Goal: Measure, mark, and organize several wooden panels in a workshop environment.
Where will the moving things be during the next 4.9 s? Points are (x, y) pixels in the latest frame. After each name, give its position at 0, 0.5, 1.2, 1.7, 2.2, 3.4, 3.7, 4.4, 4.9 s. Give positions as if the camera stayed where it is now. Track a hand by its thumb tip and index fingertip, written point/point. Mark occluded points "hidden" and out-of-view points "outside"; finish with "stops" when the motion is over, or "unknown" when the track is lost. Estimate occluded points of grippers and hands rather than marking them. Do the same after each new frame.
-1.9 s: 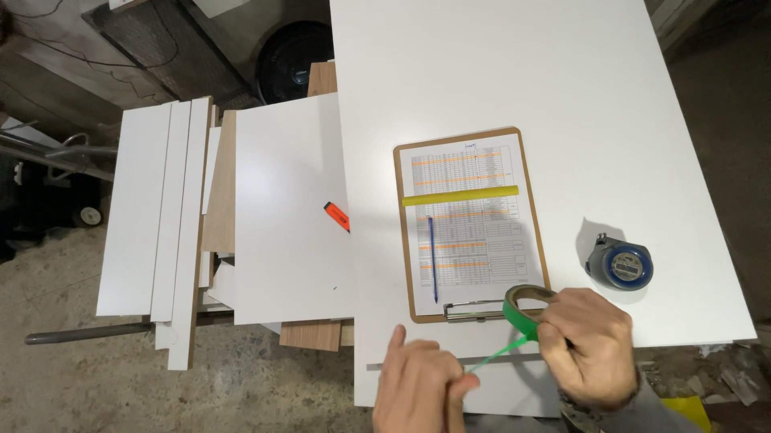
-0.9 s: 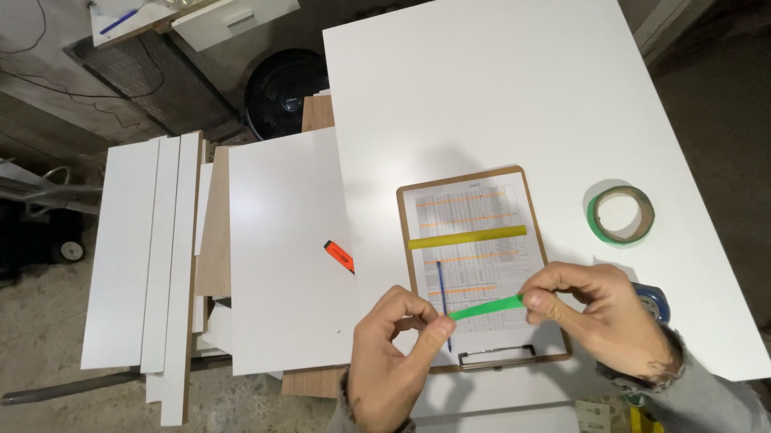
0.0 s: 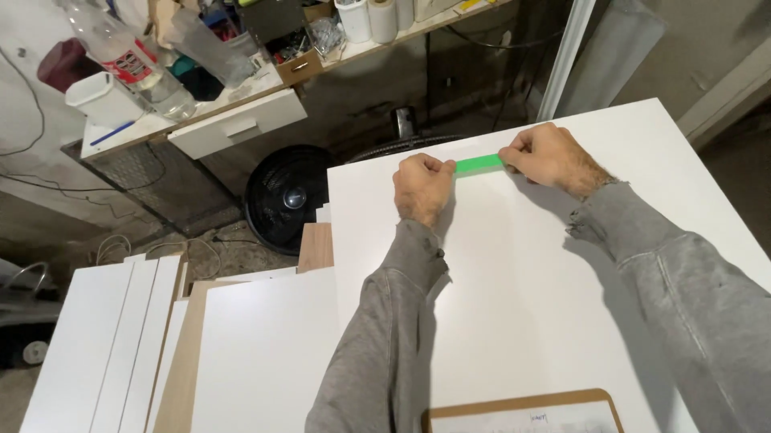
blue ballpoint pen: outside outside outside outside outside (496, 134) (495, 134) (492, 134) (488, 135)
left hand: (452, 165)/(444, 175) (446, 162)/(437, 165) (445, 161)/(416, 168) (309, 306)/(311, 307) outside (328, 312)/(318, 282) stops
right hand: (503, 156)/(512, 167) (495, 152)/(509, 160) (492, 155)/(531, 163) (543, 221)/(562, 204) outside (465, 141)/(461, 143) (454, 149)/(453, 150) stops

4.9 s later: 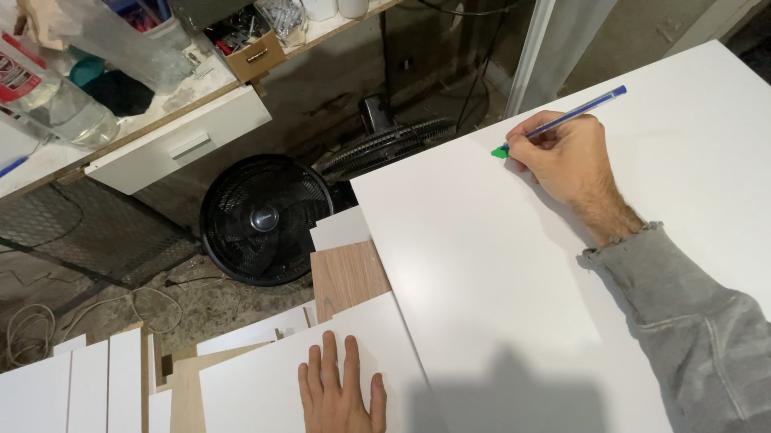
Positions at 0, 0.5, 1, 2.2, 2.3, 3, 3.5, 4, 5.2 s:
blue ballpoint pen: (564, 118) (566, 119) (573, 116) (576, 114) (581, 113) (583, 113) (585, 112) (582, 113) (590, 109)
right hand: (515, 146)/(512, 144) (516, 148)/(513, 147) (519, 143)/(517, 143) (524, 140)/(523, 141) (525, 135)/(526, 140) (527, 134)/(528, 139) (530, 133)/(529, 138) (528, 133)/(527, 138) (537, 131)/(536, 138)

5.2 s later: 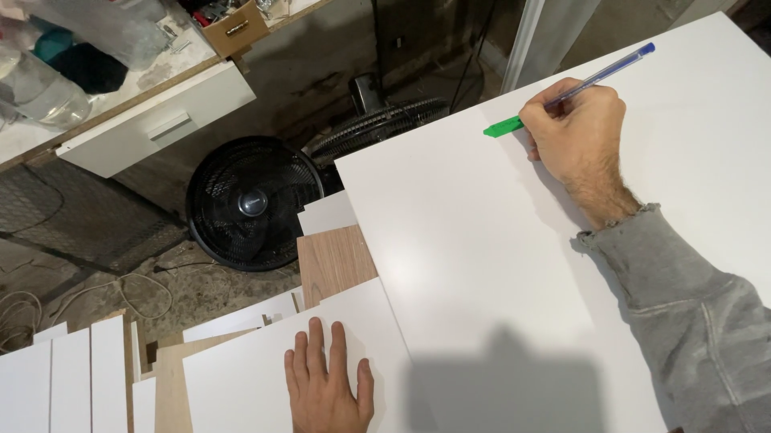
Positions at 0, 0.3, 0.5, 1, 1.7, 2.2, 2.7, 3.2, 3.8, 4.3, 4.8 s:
blue ballpoint pen: (587, 83) (587, 83) (591, 83) (587, 84) (598, 83) (603, 81) (601, 80) (602, 80) (604, 78) stops
right hand: (531, 107)/(529, 115) (530, 106)/(528, 113) (533, 104)/(530, 111) (532, 105)/(531, 113) (536, 112)/(536, 110) (538, 111)/(537, 111) (539, 109)/(539, 109) (541, 107)/(541, 109) (543, 105)/(545, 108) stops

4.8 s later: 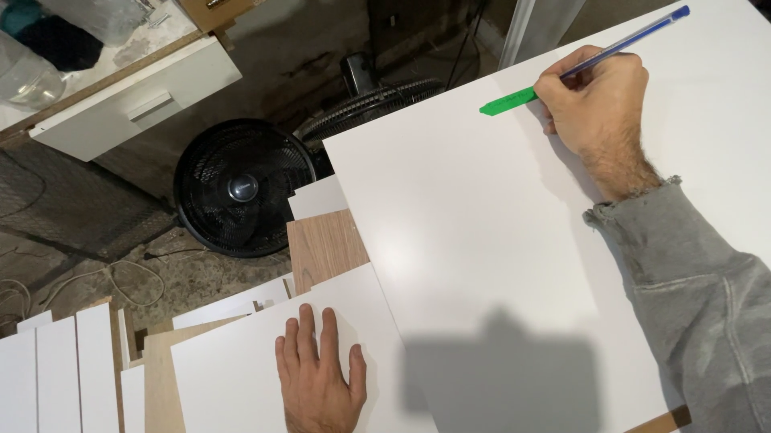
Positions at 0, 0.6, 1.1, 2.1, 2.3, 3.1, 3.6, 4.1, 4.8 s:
blue ballpoint pen: (610, 51) (613, 50) (616, 48) (637, 44) (630, 44) (633, 42) (636, 42) stops
right hand: (545, 79)/(547, 84) (546, 76)/(549, 82) (552, 77)/(552, 82) (568, 66)/(566, 75) (563, 69)/(562, 76) (566, 69)/(565, 77) (570, 69)/(568, 78) (574, 65)/(571, 74) (580, 62)/(578, 72)

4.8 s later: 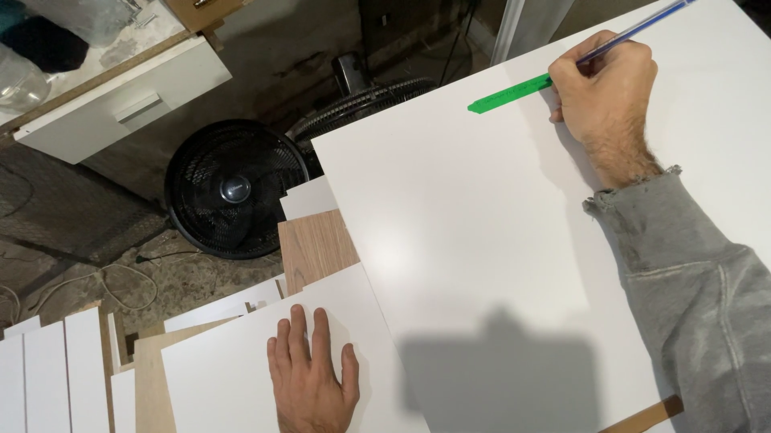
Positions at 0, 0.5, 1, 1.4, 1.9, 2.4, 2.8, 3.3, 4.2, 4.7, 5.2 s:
blue ballpoint pen: (624, 36) (629, 43) outside outside outside outside outside (579, 78) (568, 72) stops
left hand: (346, 349)/(318, 310) (349, 345)/(319, 310) (347, 352)/(320, 321) (343, 354)/(318, 326) (341, 353)/(318, 325) (344, 355)/(320, 326) (350, 349)/(322, 313) stops
right hand: (565, 60)/(564, 69) (577, 46)/(573, 58) outside outside outside outside outside (520, 104)/(518, 103) (509, 99)/(509, 100) stops

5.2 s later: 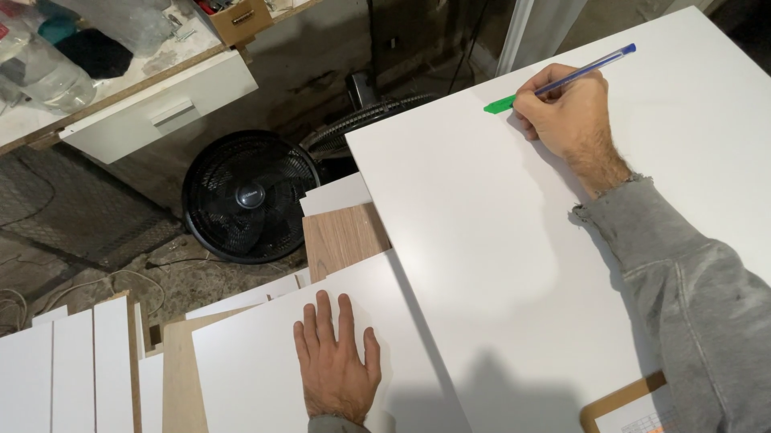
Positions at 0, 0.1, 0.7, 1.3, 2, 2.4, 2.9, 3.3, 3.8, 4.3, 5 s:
blue ballpoint pen: (575, 76) (575, 74) (594, 69) hidden hidden hidden hidden hidden hidden hidden hidden
left hand: (368, 333)/(341, 296) (369, 333)/(342, 296) (368, 332)/(340, 299) (370, 333)/(344, 298) outside outside outside outside outside outside outside
right hand: (521, 98)/(523, 101) (521, 98)/(523, 101) (527, 88)/(528, 94) outside outside outside outside outside outside outside outside

